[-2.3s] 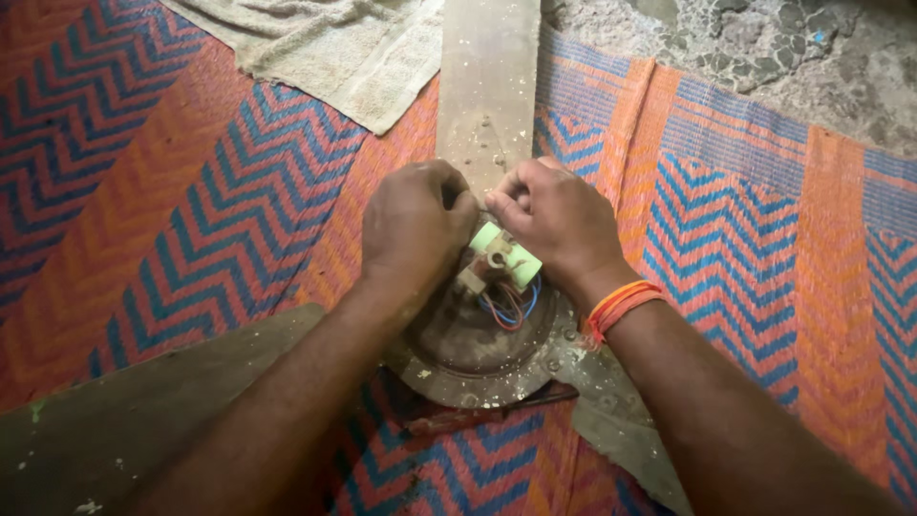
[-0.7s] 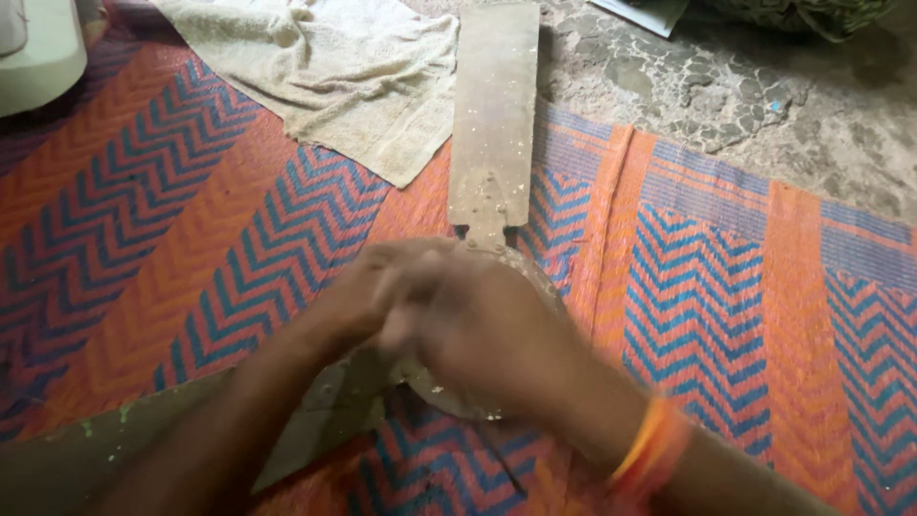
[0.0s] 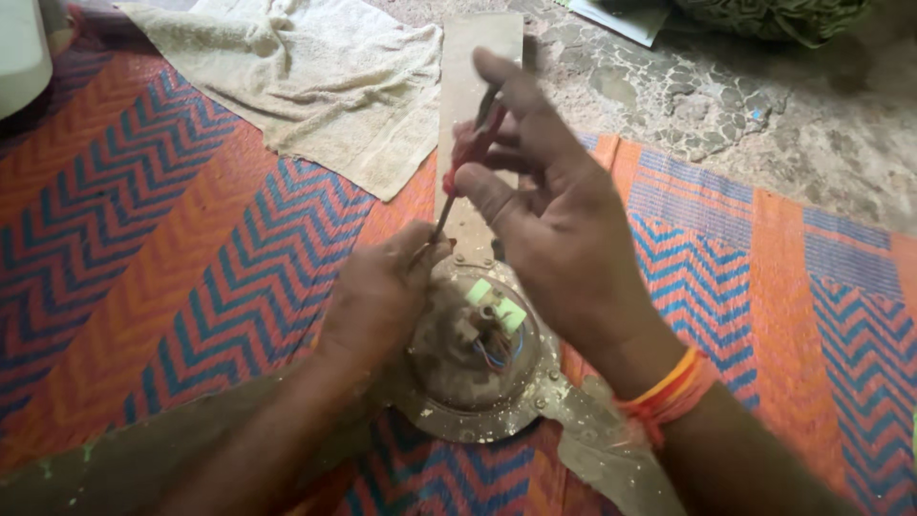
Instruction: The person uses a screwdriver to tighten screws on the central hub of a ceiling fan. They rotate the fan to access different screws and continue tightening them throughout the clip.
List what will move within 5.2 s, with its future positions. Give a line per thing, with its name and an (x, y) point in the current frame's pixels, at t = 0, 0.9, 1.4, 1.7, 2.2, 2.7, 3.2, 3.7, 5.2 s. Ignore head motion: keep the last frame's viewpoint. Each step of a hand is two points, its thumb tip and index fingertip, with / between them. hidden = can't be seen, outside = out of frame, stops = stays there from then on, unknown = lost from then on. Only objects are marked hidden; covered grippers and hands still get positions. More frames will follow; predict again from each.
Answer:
red-handled screwdriver: (458, 169) (460, 181) (464, 187) (468, 185) (474, 174) stops
left hand: (440, 255)/(435, 256) (454, 253)/(450, 250) (457, 256)/(456, 246) (457, 257)/(458, 245) (468, 245)/(456, 252) stops
right hand: (459, 176)/(480, 62) (456, 182)/(462, 83) (470, 182)/(462, 85) (473, 174)/(469, 78) (476, 163)/(473, 61) (475, 165)/(477, 64) (471, 172)/(475, 76) (468, 174)/(476, 82) (468, 162)/(475, 64)

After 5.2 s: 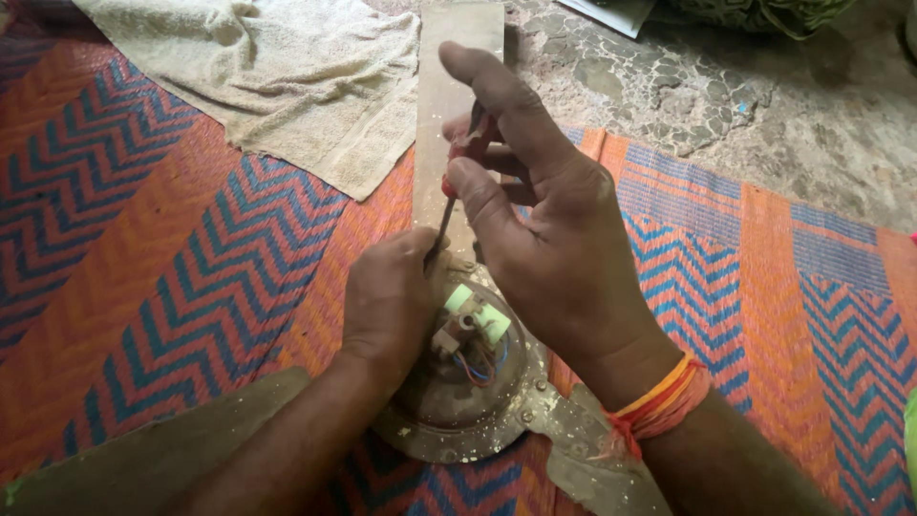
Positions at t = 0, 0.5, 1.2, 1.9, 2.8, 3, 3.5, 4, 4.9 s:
right hand: (447, 166)/(453, 54) (465, 164)/(465, 54) (464, 181)/(466, 64) (452, 173)/(449, 68) (465, 168)/(473, 48) (480, 170)/(482, 43) (466, 174)/(476, 48) (458, 179)/(478, 67) (450, 187)/(466, 66)

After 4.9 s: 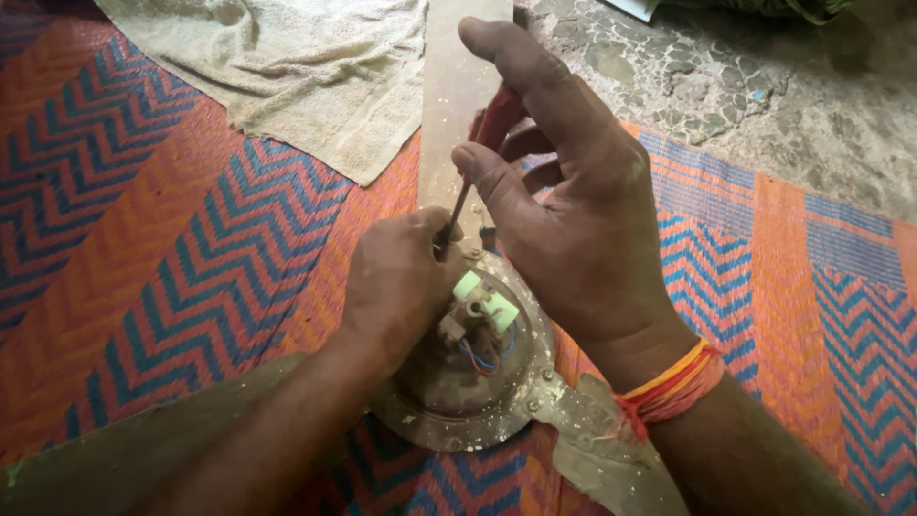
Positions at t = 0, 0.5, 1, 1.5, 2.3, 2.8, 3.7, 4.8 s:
left hand: (463, 246)/(451, 240) (449, 230)/(446, 229) (459, 242)/(450, 232) (451, 240)/(442, 240) (446, 238)/(445, 229) (450, 233)/(446, 223) (447, 242)/(442, 241) (447, 241)/(439, 234)
right hand: (456, 162)/(475, 28) (460, 153)/(484, 17) (459, 157)/(482, 33) (473, 159)/(501, 26) (470, 153)/(504, 19) (477, 147)/(513, 6) (465, 153)/(495, 14) (456, 150)/(476, 37)

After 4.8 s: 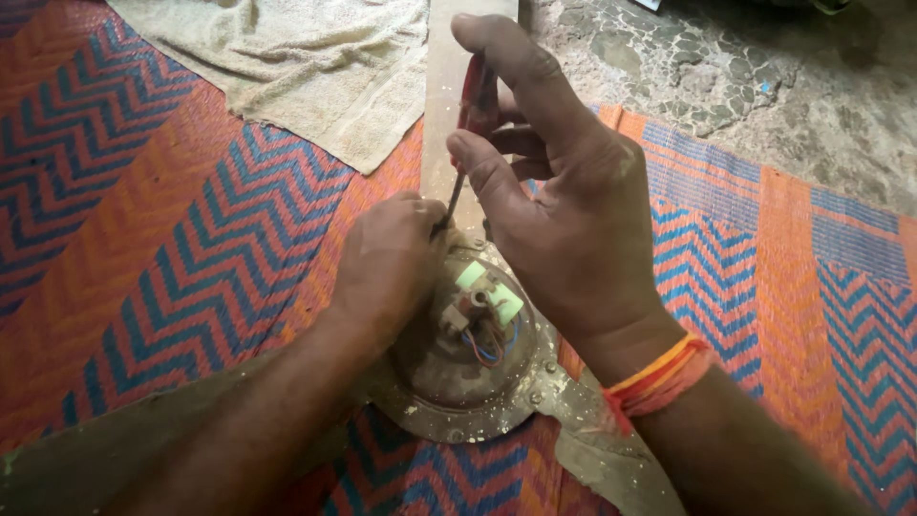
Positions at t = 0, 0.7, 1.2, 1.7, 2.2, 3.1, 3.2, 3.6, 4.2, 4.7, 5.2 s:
red-handled screwdriver: (466, 132) (477, 134) (473, 132) (476, 127) (478, 128) (486, 132) (489, 127) (486, 132) (492, 123) (493, 125) (499, 134)
right hand: (458, 141)/(480, 22) (464, 131)/outside (464, 139)/outside (468, 136)/outside (452, 138)/(485, 10) (464, 122)/(501, 30) (468, 123)/(501, 24) (473, 127)/(502, 32) (487, 126)/(507, 1) (502, 131)/outside (514, 139)/(538, 21)

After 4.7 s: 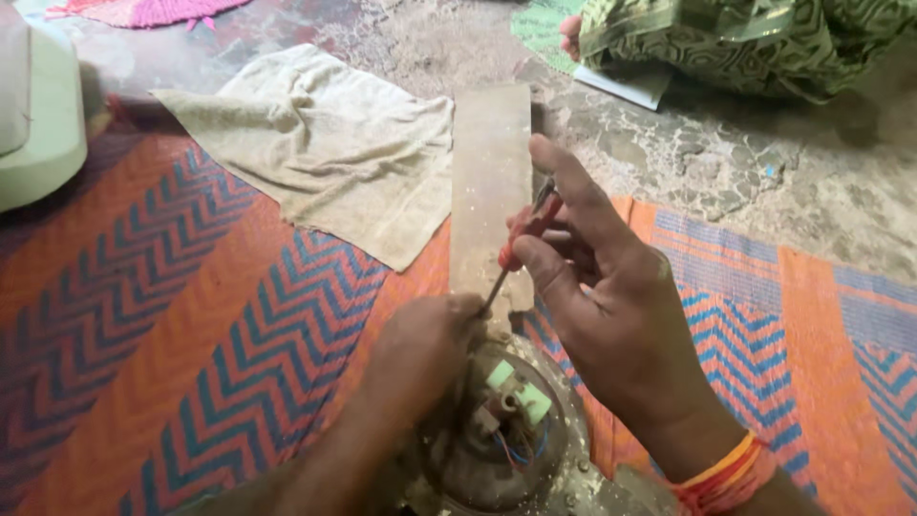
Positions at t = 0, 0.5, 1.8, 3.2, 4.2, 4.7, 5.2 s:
red-handled screwdriver: (516, 247) (521, 251) (510, 250) (513, 249) (530, 251) (541, 253) (541, 248)
left hand: (483, 325)/(475, 328) (477, 323)/(483, 309) (480, 324)/(478, 324) (488, 324)/(484, 319) (509, 328)/(500, 328) (516, 328)/(507, 321) (520, 329)/(516, 313)
right hand: (523, 251)/(541, 148) (534, 255)/(549, 163) (532, 254)/(532, 167) (522, 258)/(530, 157) (533, 256)/(534, 164) (541, 250)/(544, 172) (538, 240)/(543, 170)

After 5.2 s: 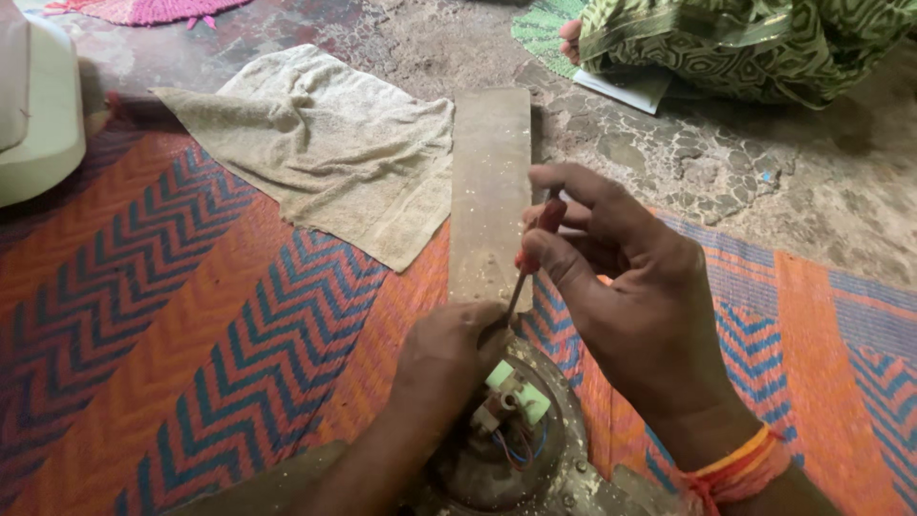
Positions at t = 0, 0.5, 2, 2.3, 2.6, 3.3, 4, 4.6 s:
right hand: (529, 244)/(534, 174) (522, 236)/(532, 174) (528, 223)/(545, 171) (529, 246)/(531, 154) (511, 248)/(507, 185) (530, 227)/(544, 179) (514, 252)/(542, 253) (517, 231)/(545, 203)

